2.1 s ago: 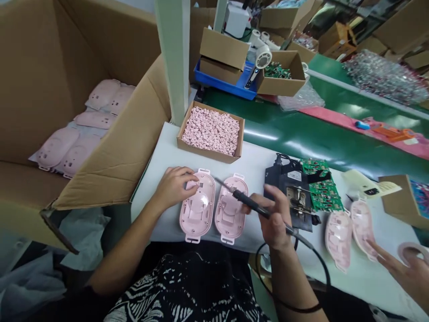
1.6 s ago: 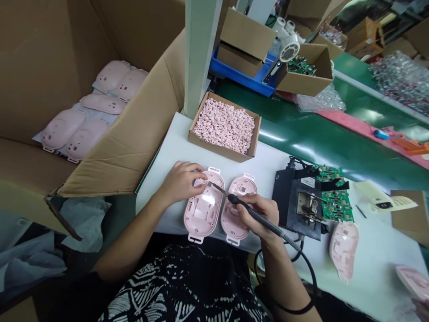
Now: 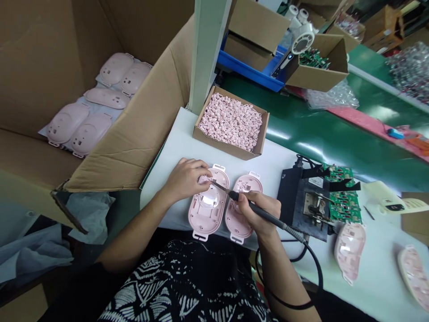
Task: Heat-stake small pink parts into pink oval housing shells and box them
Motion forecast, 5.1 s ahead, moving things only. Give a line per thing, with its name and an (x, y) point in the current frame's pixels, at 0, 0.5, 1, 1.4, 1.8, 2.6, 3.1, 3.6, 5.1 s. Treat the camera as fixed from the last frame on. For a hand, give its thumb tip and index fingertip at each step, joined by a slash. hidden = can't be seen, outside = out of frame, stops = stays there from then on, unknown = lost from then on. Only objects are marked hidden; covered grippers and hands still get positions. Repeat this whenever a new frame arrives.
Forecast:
black soldering iron: (253, 207) (254, 208) (255, 207) (308, 219) (302, 218) (297, 216) (296, 214) (297, 214) (367, 210)
pink oval housing shell: (208, 202) (207, 202) (206, 201) (207, 196) stops
left hand: (209, 181)/(210, 178) (208, 180)/(210, 177) (208, 180)/(210, 178) (222, 174)/(223, 171) (248, 183)/(244, 182) (245, 183)/(242, 183) (245, 183)/(241, 183) (245, 183)/(242, 183) (232, 193)/(236, 183)
right hand: (241, 196)/(239, 200) (241, 195)/(239, 200) (242, 195)/(239, 200) (295, 204)/(289, 208) (287, 202)/(280, 205) (283, 201)/(277, 205) (283, 200)/(277, 204) (284, 199)/(279, 204) (358, 202)/(356, 192)

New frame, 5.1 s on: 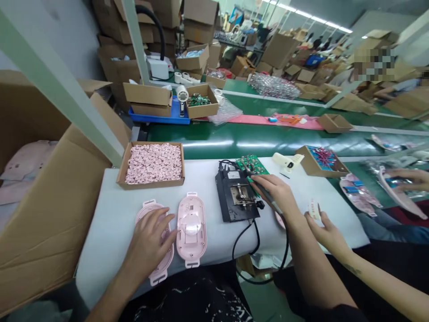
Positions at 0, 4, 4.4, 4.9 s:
black soldering iron: (261, 189) (236, 189) stops
pink oval housing shell: (154, 241) (280, 221) stops
pink oval housing shell: hidden outside (119, 321) (156, 241)
pink oval housing shell: hidden (25, 284) (192, 244) (208, 221)
left hand: (173, 230)/(175, 217) outside outside (136, 218)/(140, 207)
right hand: (255, 186)/(251, 180) (135, 278)/(142, 237) (204, 269)/(194, 265) (233, 228)/(222, 225)

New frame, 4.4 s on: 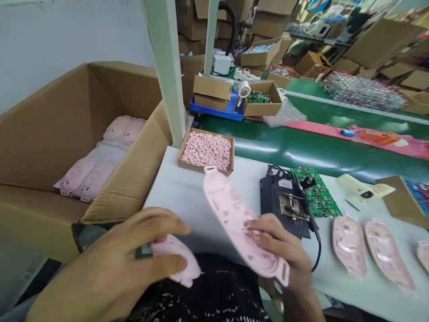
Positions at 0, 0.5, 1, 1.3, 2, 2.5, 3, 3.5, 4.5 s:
pink oval housing shell: (176, 258) (195, 214) (192, 214) (190, 216) (191, 214) (192, 215) (193, 214) (192, 214) (193, 219)
pink oval housing shell: (243, 225) (258, 212) (238, 209) (238, 210) (238, 210) (239, 210) (239, 210) (239, 209) (233, 227)
left hand: (154, 245)/(184, 260) (187, 188)/(190, 181) (193, 207)/(198, 200) (198, 183)/(200, 179) (215, 157)/(209, 158) (190, 190)/(191, 189) (193, 197)/(193, 198) (190, 196)/(191, 200) (190, 197)/(196, 193)
right hand: (258, 250)/(252, 242) (292, 226)/(278, 219) (237, 187)/(227, 185) (228, 170)/(225, 169) (222, 162)/(221, 165) (246, 190)/(246, 193) (244, 191)/(245, 195) (244, 187)/(242, 185) (220, 205)/(215, 199)

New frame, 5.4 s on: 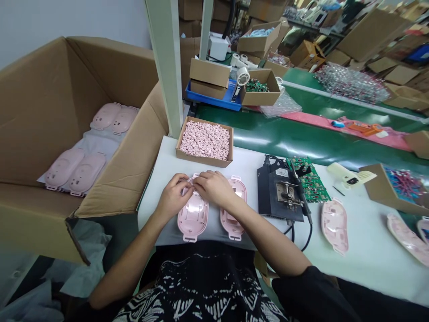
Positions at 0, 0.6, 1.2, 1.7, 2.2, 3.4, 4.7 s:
black soldering iron: (301, 192) (301, 192) (301, 192) (301, 192) (301, 192) (301, 192) (276, 205)
pink oval housing shell: (193, 210) (194, 209) (192, 206) (192, 209) (199, 224) (199, 209) (199, 210)
pink oval housing shell: (233, 209) (233, 209) (234, 206) (234, 208) (234, 226) (237, 222) (234, 191)
left hand: (191, 186)/(191, 188) (190, 186)/(194, 185) (193, 185)/(191, 168) (195, 186)/(189, 169) (204, 200)/(199, 191) (202, 189)/(197, 182) (199, 191)/(198, 179)
right hand: (195, 184)/(196, 184) (206, 181)/(204, 180) (236, 188)/(239, 176) (238, 189)/(240, 175) (230, 210)/(228, 206) (231, 205)/(230, 202) (288, 215)/(277, 204)

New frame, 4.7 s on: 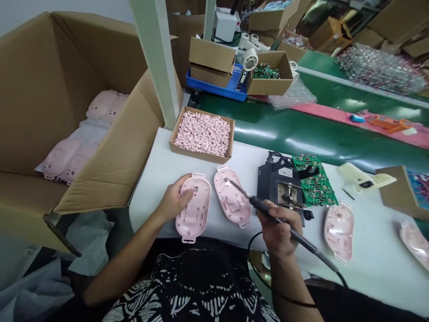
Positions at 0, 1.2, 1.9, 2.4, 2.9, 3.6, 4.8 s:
black soldering iron: (271, 216) (232, 218) (232, 218) (232, 217) (232, 217) (239, 219) (274, 216)
pink oval housing shell: (193, 207) (193, 210) (193, 211) (194, 210) (193, 210) (193, 210) (185, 179)
pink oval housing shell: (232, 196) (232, 196) (232, 196) (232, 196) (232, 196) (232, 196) (227, 213)
left hand: (192, 189)/(192, 176) (194, 191)/(196, 180) (194, 191)/(196, 180) (194, 191)/(196, 181) (193, 191)/(195, 181) (193, 191)/(194, 179) (227, 190)/(226, 194)
right hand: (285, 226)/(273, 211) (226, 208)/(223, 214) (227, 210)/(223, 215) (227, 208)/(222, 212) (228, 208)/(223, 212) (238, 210)/(232, 211) (268, 204)/(261, 211)

